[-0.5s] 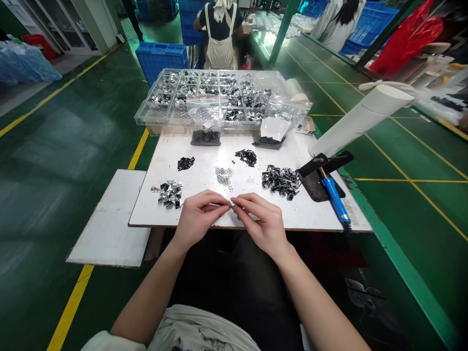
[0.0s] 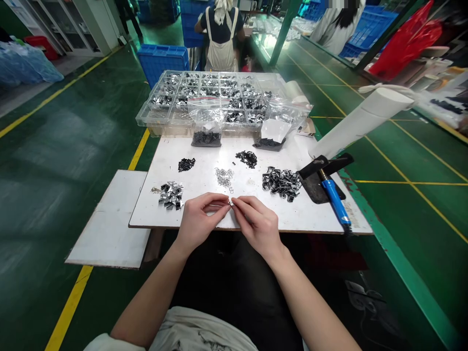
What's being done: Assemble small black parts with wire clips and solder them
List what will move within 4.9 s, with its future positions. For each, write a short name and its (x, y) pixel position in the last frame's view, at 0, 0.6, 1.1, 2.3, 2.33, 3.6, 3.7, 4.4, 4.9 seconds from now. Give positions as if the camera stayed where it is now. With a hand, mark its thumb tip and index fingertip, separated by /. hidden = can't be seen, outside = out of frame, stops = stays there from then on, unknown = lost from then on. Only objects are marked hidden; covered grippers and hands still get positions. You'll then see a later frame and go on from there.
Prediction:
left hand: (231, 207)/(231, 200) (235, 212)/(233, 203) (233, 211)/(232, 205) (232, 209)/(232, 202) (232, 210)/(232, 202) (231, 211)/(233, 206) (231, 211)/(234, 206) (230, 211)/(235, 209) (230, 211)/(232, 205)
right hand: (238, 208)/(228, 199) (255, 202)/(249, 199) (239, 201)/(234, 206) (237, 203)/(233, 204) (236, 204)/(233, 205) (234, 207)/(234, 206) (233, 207)/(233, 206) (230, 210)/(235, 207) (235, 211)/(228, 208)

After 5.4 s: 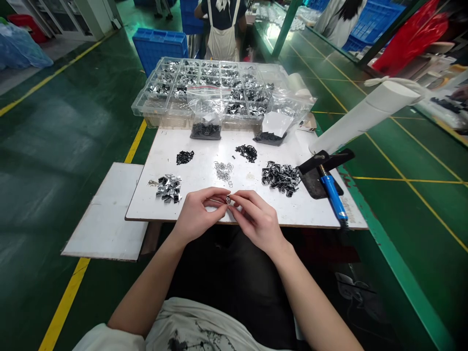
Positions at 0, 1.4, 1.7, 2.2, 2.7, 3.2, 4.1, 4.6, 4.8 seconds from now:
blue-handled soldering iron: (328, 182) (328, 182) (328, 182) (329, 184) (347, 205) (304, 225) (281, 216) (280, 215) (285, 214)
right hand: (235, 209)/(226, 197) (231, 201)/(225, 201) (234, 199)/(227, 200) (314, 182)/(318, 178) (335, 207)/(340, 204) (302, 237)/(301, 224) (281, 224)/(286, 212) (281, 224)/(287, 213) (284, 223)/(290, 211)

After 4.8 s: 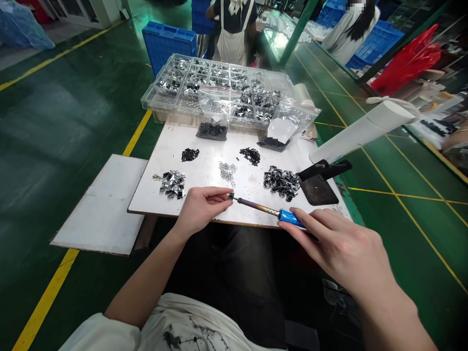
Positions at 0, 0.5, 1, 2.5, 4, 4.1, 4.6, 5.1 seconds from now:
blue-handled soldering iron: (287, 216) (282, 217) (280, 215) (282, 220) (328, 193) stops
tiny black insert: hidden hidden hidden hidden hidden hidden (196, 151) (215, 169)
left hand: (235, 203)/(234, 190) (235, 204)/(233, 191) (234, 202)/(233, 190) (234, 201)/(232, 190) (235, 206)/(236, 198) stops
right hand: (285, 225)/(291, 214) (281, 223)/(289, 213) (279, 222)/(286, 215) (280, 228)/(292, 222) (237, 170)/(231, 166) (216, 161)/(210, 158) (201, 151)/(197, 156) (215, 155)/(212, 157)

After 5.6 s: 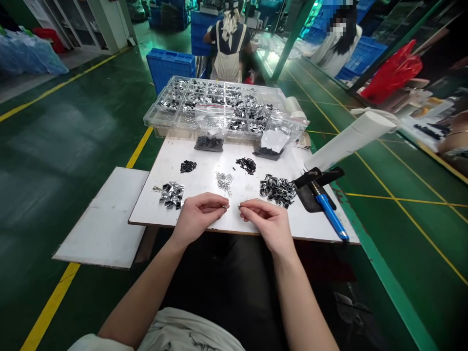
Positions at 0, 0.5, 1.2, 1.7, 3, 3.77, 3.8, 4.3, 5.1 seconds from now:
tiny black insert: (239, 207) (229, 207) (229, 206) (232, 208) hidden hidden hidden hidden hidden
right hand: (241, 210)/(241, 205) (229, 211)/(229, 204) (229, 208)/(229, 206) (231, 210)/(233, 208) (228, 210)/(231, 204) (227, 211)/(221, 202) (227, 211)/(221, 202) (229, 209)/(226, 201) (231, 207)/(231, 206)

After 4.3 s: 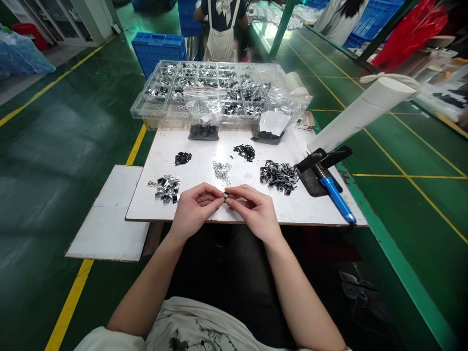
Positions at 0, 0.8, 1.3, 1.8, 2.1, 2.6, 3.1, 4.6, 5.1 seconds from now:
blue-handled soldering iron: (327, 183) (327, 183) (327, 183) (327, 183) (327, 183) (327, 183) (327, 186) (272, 212) (278, 210)
right hand: (227, 200)/(223, 192) (228, 197)/(229, 196) (230, 195)/(229, 191) (230, 197)/(226, 191) (230, 197)/(222, 191) (228, 198)/(229, 192) (326, 191)/(333, 191) (277, 221)/(280, 205) (281, 218)/(284, 202)

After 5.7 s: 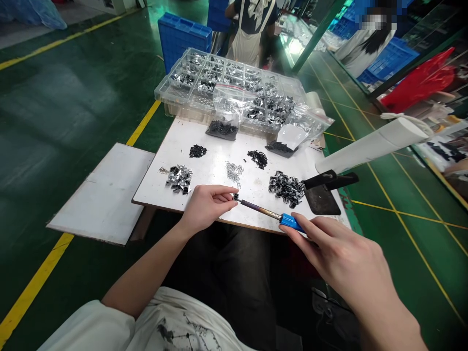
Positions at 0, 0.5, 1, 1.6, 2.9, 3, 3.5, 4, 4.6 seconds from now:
blue-handled soldering iron: (288, 220) (291, 221) (290, 223) (285, 229) (288, 223) (287, 224) (285, 223) (285, 224) (365, 242)
right hand: (288, 229)/(294, 216) (291, 229)/(298, 218) (289, 230)/(298, 218) (283, 238)/(295, 231) (287, 232)/(298, 222) (287, 232)/(297, 220) (285, 231)/(294, 219) (284, 231)/(293, 221) (360, 242)/(367, 243)

